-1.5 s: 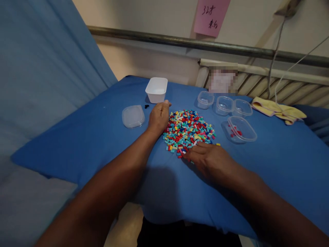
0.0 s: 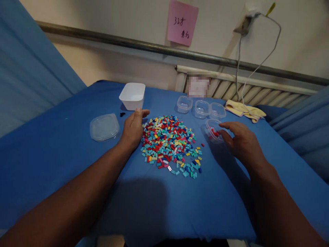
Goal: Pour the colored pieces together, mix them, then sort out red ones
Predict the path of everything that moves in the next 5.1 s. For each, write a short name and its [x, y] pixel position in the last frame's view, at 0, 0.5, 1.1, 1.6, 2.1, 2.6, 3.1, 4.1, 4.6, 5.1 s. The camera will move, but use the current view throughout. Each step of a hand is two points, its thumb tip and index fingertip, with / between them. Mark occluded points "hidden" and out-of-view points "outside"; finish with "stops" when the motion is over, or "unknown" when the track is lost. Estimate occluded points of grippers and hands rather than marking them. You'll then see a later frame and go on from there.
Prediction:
left hand: [139, 107]/[150, 113] [141, 108]/[150, 114] [148, 113]/[153, 115] [148, 111]/[152, 114] [148, 112]/[152, 114] [149, 113]/[153, 116] [150, 114]/[153, 116] [151, 115]/[153, 116] stops
right hand: [221, 130]/[219, 126] [207, 150]/[197, 150] [190, 161]/[182, 159] unknown

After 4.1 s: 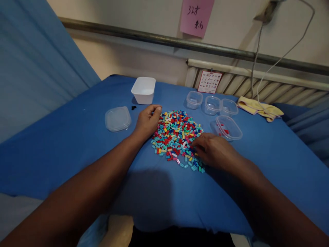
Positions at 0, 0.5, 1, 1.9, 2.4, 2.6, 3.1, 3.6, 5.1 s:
small red piece: hidden hidden hidden hidden [200, 130] [228, 120] hidden hidden hidden
right hand: [197, 149]/[193, 150] [194, 148]/[193, 151] [222, 125]/[222, 120] [194, 140]/[190, 142] [204, 134]/[202, 133] [227, 122]/[224, 119] [190, 142]/[184, 140] [197, 143]/[190, 142] [199, 138]/[197, 137]

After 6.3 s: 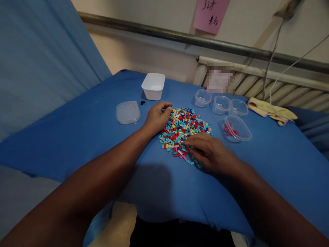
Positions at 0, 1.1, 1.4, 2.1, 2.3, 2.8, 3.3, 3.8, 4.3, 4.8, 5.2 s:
small red piece: hidden hidden hidden [192, 153] [224, 126] hidden hidden hidden hidden hidden hidden
small red piece: hidden hidden hidden hidden hidden hidden hidden hidden hidden [194, 142] [239, 122]
right hand: [192, 150]/[184, 147] [193, 149]/[190, 150] [192, 150]/[192, 155] [196, 150]/[195, 153] [226, 130]/[224, 128] [208, 144]/[201, 141] [193, 158]/[186, 156] [189, 158]/[184, 157] [187, 157]/[185, 159] [202, 144]/[196, 142] [240, 125]/[238, 122]

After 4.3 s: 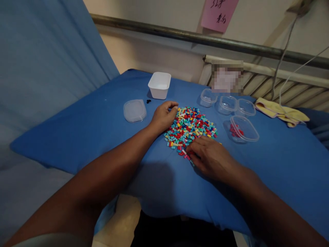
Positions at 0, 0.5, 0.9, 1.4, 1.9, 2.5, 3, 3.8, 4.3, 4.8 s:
small red piece: hidden [198, 141] [246, 122] hidden hidden hidden hidden hidden hidden hidden
left hand: [176, 108]/[179, 105] [176, 108]/[178, 106] [176, 108]/[178, 105] [176, 108]/[179, 106] [176, 108]/[179, 106] [176, 108]/[177, 106] [186, 124]/[188, 125] [184, 136]/[185, 137] [188, 131]/[187, 133] [185, 153]/[189, 146]
right hand: [191, 155]/[189, 157] [207, 143]/[201, 141] [247, 125]/[244, 122] [180, 157]/[178, 156] [181, 154]/[178, 154] [218, 134]/[211, 131] [233, 128]/[227, 126] [201, 145]/[193, 137] [200, 158]/[190, 151] [197, 171]/[186, 157]

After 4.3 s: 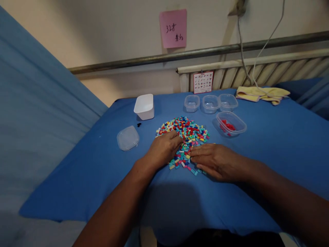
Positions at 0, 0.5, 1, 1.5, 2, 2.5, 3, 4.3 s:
pile of small colored pieces: [184, 142] [185, 141] [188, 143] [189, 146] [191, 147] stops
left hand: [182, 143]/[182, 145] [183, 167]/[186, 157] [188, 196]/[190, 171] [182, 194]/[184, 173] [175, 177]/[175, 164] [177, 175]/[182, 167] [179, 172]/[181, 165] [194, 138]/[195, 141]
right hand: [198, 167]/[188, 163] [199, 181]/[185, 170] [212, 200]/[193, 169] [211, 196]/[195, 165] [210, 204]/[193, 181] [215, 212]/[207, 207] [214, 204]/[208, 203] [211, 150]/[208, 152]

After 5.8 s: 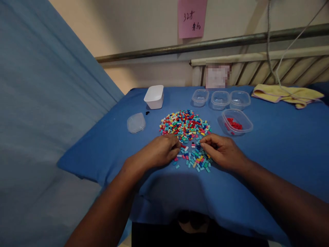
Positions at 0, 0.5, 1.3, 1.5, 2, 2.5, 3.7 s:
left hand: [179, 150]/[179, 153] [180, 145]/[180, 151] [221, 119]/[226, 120] [235, 116]/[240, 112] [160, 144]/[163, 145] [165, 153]/[169, 153] [169, 145]/[173, 147]
right hand: [202, 146]/[200, 146] [202, 146]/[200, 147] [199, 149]/[197, 150] [203, 148]/[201, 150] [204, 142]/[202, 142] [204, 145]/[202, 145] [200, 152]/[194, 151]

